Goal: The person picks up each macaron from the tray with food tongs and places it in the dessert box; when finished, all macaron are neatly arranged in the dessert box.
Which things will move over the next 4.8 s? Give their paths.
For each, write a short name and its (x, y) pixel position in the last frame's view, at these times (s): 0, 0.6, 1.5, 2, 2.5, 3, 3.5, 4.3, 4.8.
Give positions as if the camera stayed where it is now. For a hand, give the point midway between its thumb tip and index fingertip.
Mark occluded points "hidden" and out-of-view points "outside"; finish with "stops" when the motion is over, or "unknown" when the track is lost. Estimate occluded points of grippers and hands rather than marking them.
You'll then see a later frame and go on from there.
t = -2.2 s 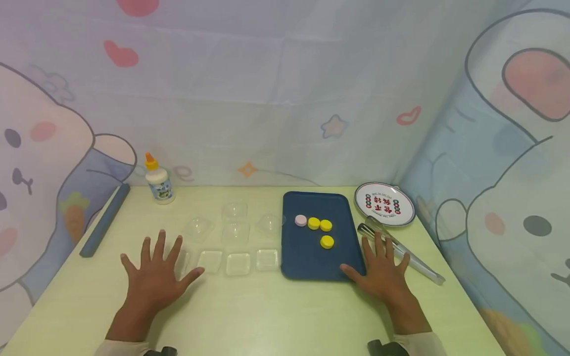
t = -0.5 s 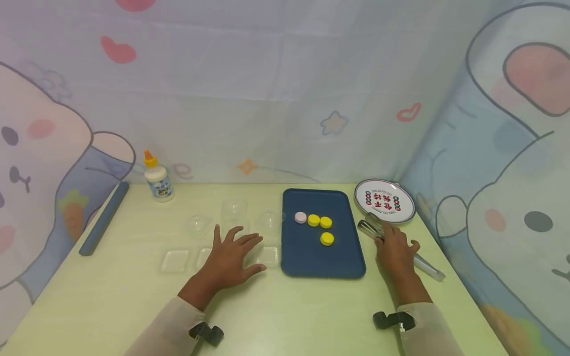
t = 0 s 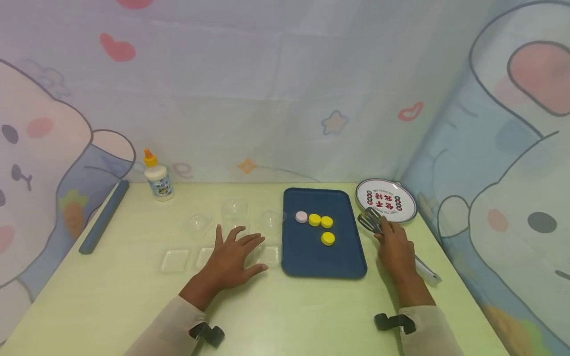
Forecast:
metal food tongs: (400, 248) (379, 250) (371, 252) (369, 250) (347, 249) (328, 251) (320, 254) (313, 253) (313, 253)
yellow macaron: (328, 238) (328, 238) (328, 238) (325, 235) (303, 235) (283, 241) (275, 245) (269, 249) (269, 251)
right hand: (371, 222) (347, 231) (340, 236) (338, 235) (320, 236) (300, 240) (291, 244) (282, 246) (282, 247)

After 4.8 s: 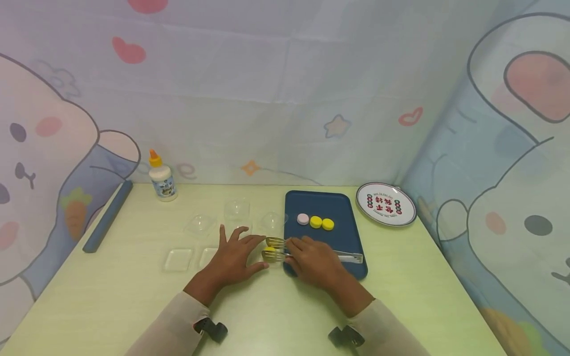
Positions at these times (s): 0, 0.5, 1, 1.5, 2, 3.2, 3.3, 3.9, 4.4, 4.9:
metal food tongs: (314, 253) (315, 253) (331, 247) (352, 243) (367, 236) (369, 232) (369, 232) (371, 233) (359, 236) (336, 240)
yellow macaron: (328, 224) (328, 224) (328, 224) (328, 224) (328, 224) (329, 223) (329, 223) (330, 223) (316, 226) (290, 234)
left hand: (266, 245) (265, 245) (246, 245) (240, 250) stops
right hand: (283, 247) (285, 245) (300, 239) (319, 233) (334, 224) (337, 222) (338, 222) (338, 223) (327, 226) (304, 234)

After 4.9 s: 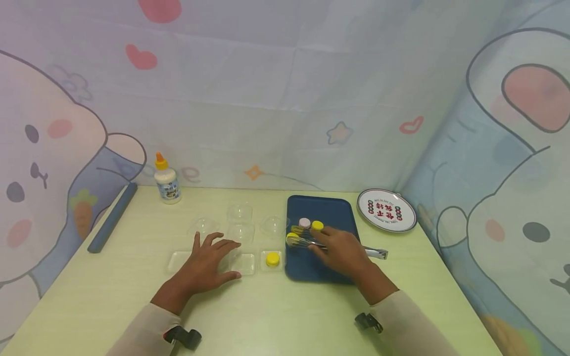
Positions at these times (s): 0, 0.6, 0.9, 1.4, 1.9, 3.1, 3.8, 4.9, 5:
metal food tongs: (338, 244) (309, 248) (297, 250) (287, 251) (282, 249) (304, 244) (330, 236) (357, 235) (356, 236)
yellow macaron: (292, 237) (263, 247) (251, 251) (243, 254) (241, 257) (242, 262) stops
right hand: (306, 237) (279, 243) (267, 247) (259, 249) (257, 251) (275, 240) (300, 227) (328, 223) (328, 224)

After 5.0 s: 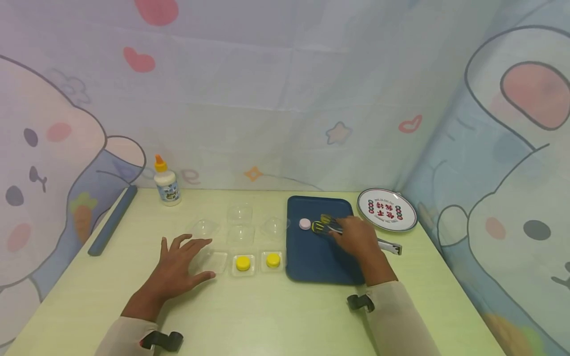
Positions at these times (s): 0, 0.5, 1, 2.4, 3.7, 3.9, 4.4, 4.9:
metal food tongs: (357, 236) (356, 238) (358, 235) (309, 240) (257, 247) stops
yellow macaron: (318, 226) (319, 226) (319, 224) (265, 233) (214, 251) (212, 253) (212, 256) (212, 259)
right hand: (329, 225) (327, 225) (330, 225) (281, 233) (236, 248) stops

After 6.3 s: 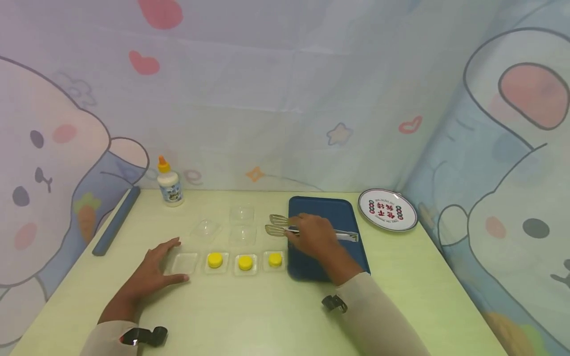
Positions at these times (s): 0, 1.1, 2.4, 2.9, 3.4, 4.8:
metal food tongs: (313, 230) (343, 227) (334, 225) (312, 230) (288, 236) (233, 245)
pink macaron: (306, 223) (306, 223) (295, 217) (270, 225) (245, 234) (189, 247)
right hand: (285, 225) (317, 221) (307, 219) (285, 224) (263, 231) (216, 245)

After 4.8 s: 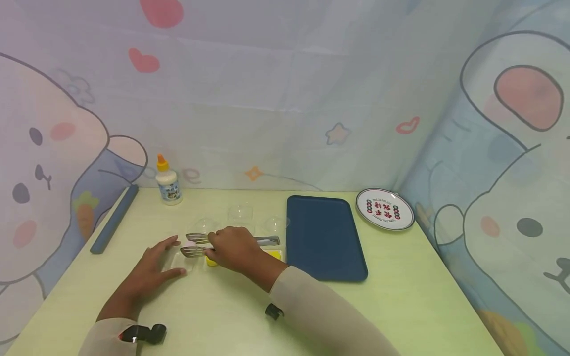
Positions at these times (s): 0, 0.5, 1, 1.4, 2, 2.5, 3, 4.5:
metal food tongs: (232, 243) (220, 242) (218, 242) (219, 240) (244, 239) (265, 241) (298, 241) (380, 252)
pink macaron: (188, 245) (182, 251) (181, 254) (184, 259) stops
right hand: (214, 243) (205, 249) (204, 251) (204, 248) (226, 239) (242, 235) (273, 233) (353, 231)

